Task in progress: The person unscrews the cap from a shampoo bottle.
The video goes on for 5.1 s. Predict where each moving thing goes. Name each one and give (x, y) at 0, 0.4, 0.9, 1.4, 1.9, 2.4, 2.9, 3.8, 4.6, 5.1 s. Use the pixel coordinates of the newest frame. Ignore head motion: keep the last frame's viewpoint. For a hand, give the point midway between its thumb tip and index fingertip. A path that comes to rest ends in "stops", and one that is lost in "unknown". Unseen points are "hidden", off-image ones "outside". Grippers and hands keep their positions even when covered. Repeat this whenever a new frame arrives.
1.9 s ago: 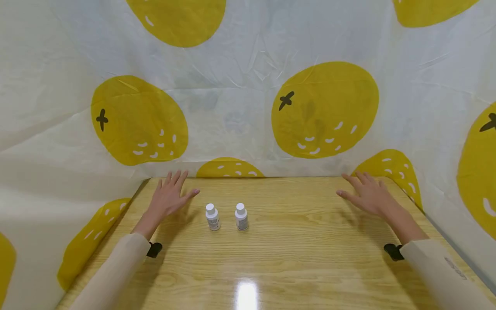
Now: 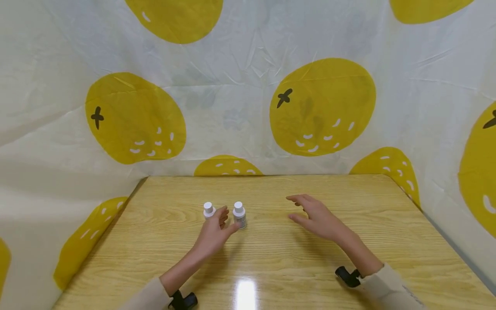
small white shampoo bottle: (240, 217) (240, 217) (243, 216) (249, 217) (257, 219) (260, 220) stops
white bottle cap: (239, 206) (239, 206) (242, 205) (253, 204) (264, 207) (267, 208) stops
left hand: (238, 215) (245, 214) (250, 216) (259, 215) (268, 216) (271, 219) (271, 221) stops
right hand: (293, 208) (285, 207) (279, 207) (273, 204) (267, 206) (269, 212) (268, 214) stops

